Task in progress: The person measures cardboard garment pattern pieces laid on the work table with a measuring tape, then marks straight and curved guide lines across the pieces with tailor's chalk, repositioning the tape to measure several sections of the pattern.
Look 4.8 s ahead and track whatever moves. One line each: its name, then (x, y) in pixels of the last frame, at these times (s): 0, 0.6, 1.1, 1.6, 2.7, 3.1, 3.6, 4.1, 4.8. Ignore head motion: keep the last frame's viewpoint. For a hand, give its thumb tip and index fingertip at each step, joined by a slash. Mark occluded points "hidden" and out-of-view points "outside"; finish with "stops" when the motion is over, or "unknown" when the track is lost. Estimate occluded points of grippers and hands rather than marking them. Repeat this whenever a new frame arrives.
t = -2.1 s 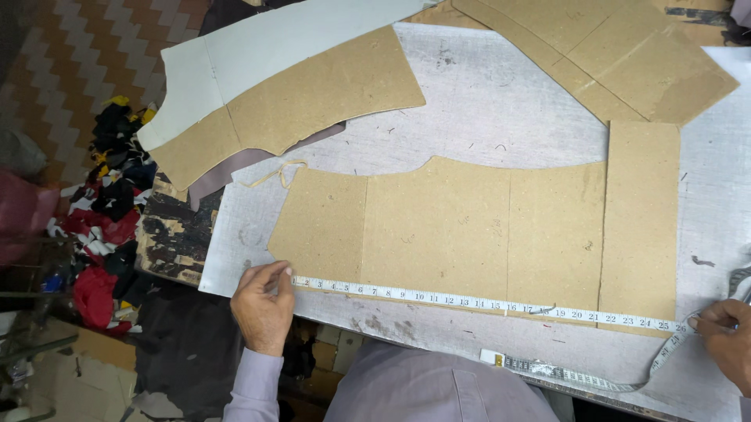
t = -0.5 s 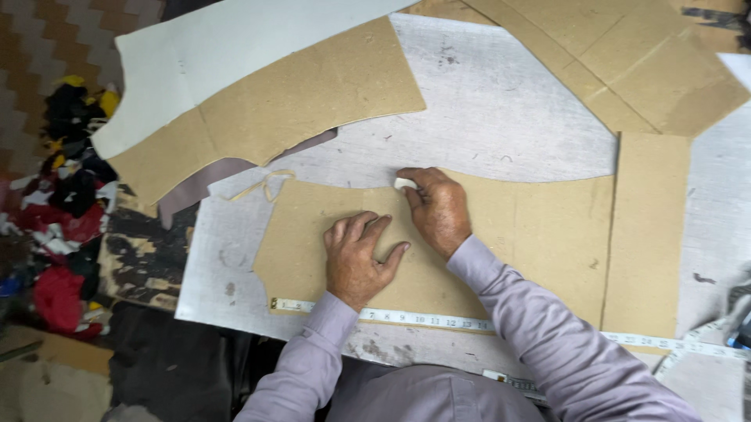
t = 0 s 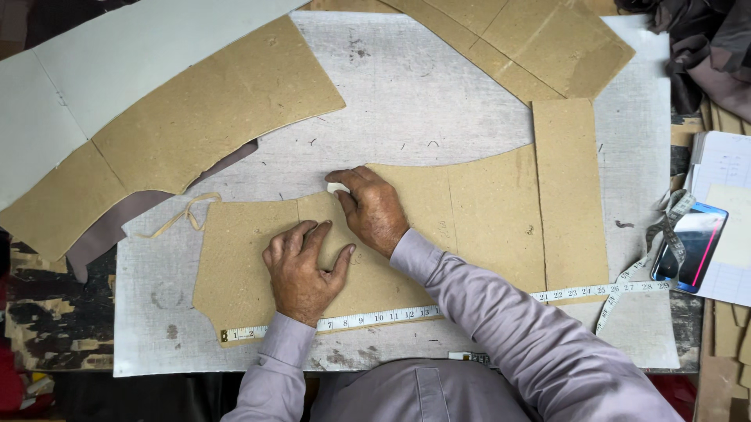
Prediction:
white tailor's chalk: (337, 188) (337, 184) (347, 184) (333, 189) (331, 188) (331, 189) (331, 188) (334, 190) (372, 202)
right hand: (340, 196)/(331, 178) (339, 191)/(330, 175) (343, 190)/(338, 169) (342, 196)/(329, 178) (337, 197)/(325, 180) (336, 196)/(325, 180) (336, 195)/(325, 180) (339, 196)/(327, 182) (374, 205)/(364, 195)

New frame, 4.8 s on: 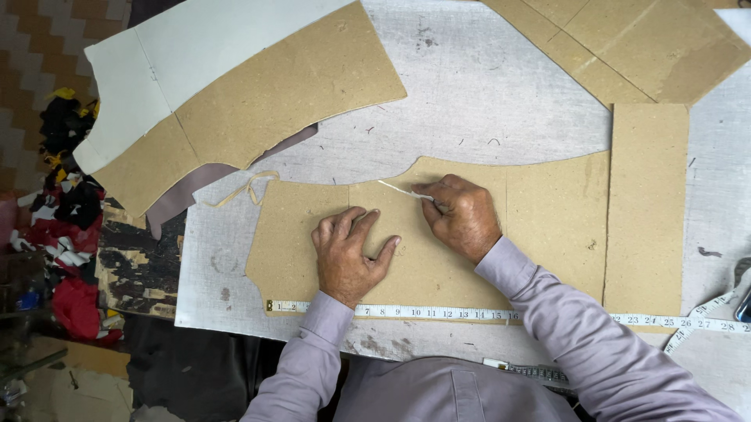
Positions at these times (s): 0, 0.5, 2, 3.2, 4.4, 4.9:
white tailor's chalk: (424, 197) (458, 207) (542, 214) (579, 217) (619, 215) (649, 214)
left hand: (398, 242)/(376, 217) (396, 243)/(375, 217) (647, 354)/(643, 297) (638, 329)/(636, 290) stops
right hand: (425, 200)/(417, 189) (461, 213)/(451, 200) (546, 221)/(538, 207) (587, 224)/(578, 214) (629, 222)/(626, 214) (659, 222)/(654, 214)

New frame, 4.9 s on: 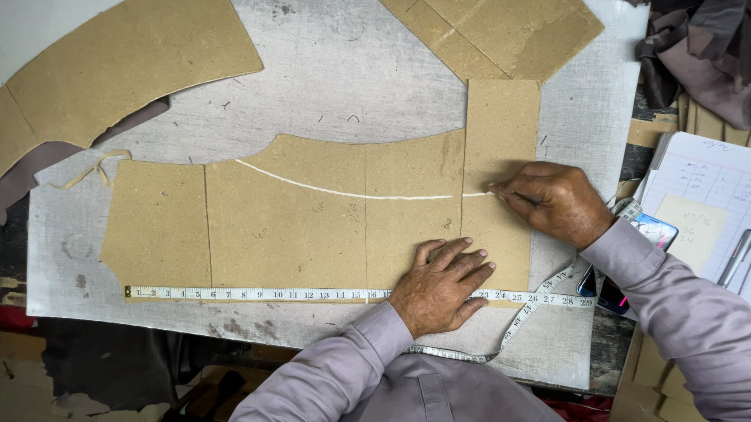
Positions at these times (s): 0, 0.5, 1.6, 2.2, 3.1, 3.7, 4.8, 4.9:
white tailor's chalk: (494, 192) (534, 191) (482, 194) (460, 194) (520, 222) (549, 272) (540, 258) (540, 258)
left hand: (486, 305)/(488, 268) (486, 306)/(488, 269) (487, 305)/(488, 270) (487, 305)/(488, 269) (486, 305)/(490, 270) (480, 293)/(490, 269) (224, 309)/(226, 291) (226, 308)/(228, 291)
right hand: (502, 201)/(498, 192) (541, 198)/(535, 189) (489, 202)/(485, 191) (464, 201)/(466, 196) (520, 234)/(523, 212) (554, 280)/(560, 261) (372, 324)/(378, 302) (372, 323)/(376, 305)

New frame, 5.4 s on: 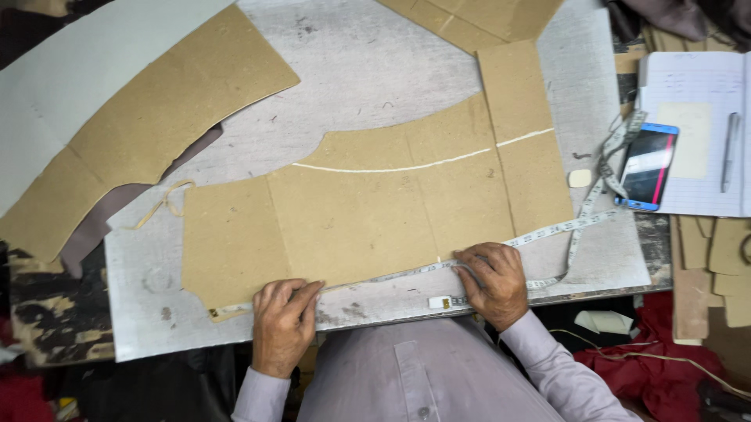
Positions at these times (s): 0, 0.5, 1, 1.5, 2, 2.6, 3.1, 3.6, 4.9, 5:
white measuring tape: (444, 265) (534, 242) (510, 246) (511, 247) (528, 243) (517, 246) (521, 248) (568, 231) (573, 233) (551, 232)
left hand: (317, 299)/(320, 283) (323, 295)/(328, 290) (356, 278)/(359, 270) (358, 275)/(356, 265) (370, 285)/(365, 274) (372, 284)/(368, 275) (372, 284)/(367, 277) (452, 307)/(453, 294) unknown
right hand: (458, 265)/(460, 255) (453, 286)/(473, 280) (629, 211)/(658, 199) (609, 196)/(641, 177) (623, 197)/(655, 182) (596, 202)/(588, 174) (603, 199)/(597, 182) (459, 328)/(442, 291) (638, 222)/(629, 215) (625, 216)/(617, 210)

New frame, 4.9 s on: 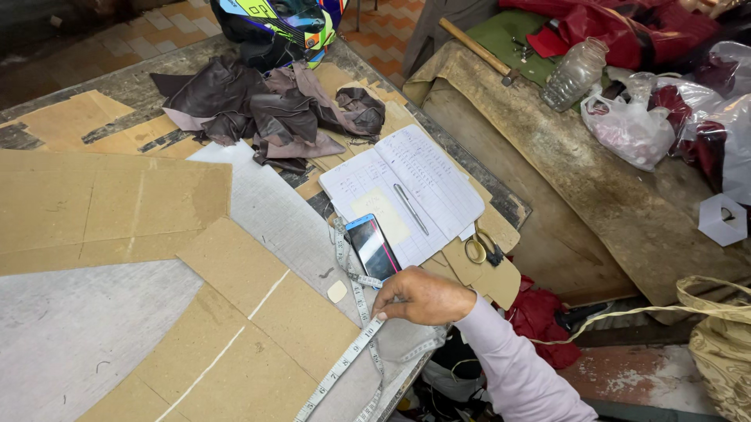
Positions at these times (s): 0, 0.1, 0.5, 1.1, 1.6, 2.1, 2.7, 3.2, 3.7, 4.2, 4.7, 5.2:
white measuring tape: (358, 346) (356, 340) (341, 335) (334, 327) (339, 325) (338, 323) (339, 319) (338, 319) (338, 321) (335, 325) stops
right hand: (380, 318)/(374, 314) (374, 314)/(368, 310) (372, 302)/(366, 303) (363, 301)/(359, 298) (360, 299)/(358, 293) (357, 299)/(357, 293) (356, 298)/(355, 290) (360, 296)/(359, 291) (354, 299)/(355, 291) (353, 303)/(354, 294) stops

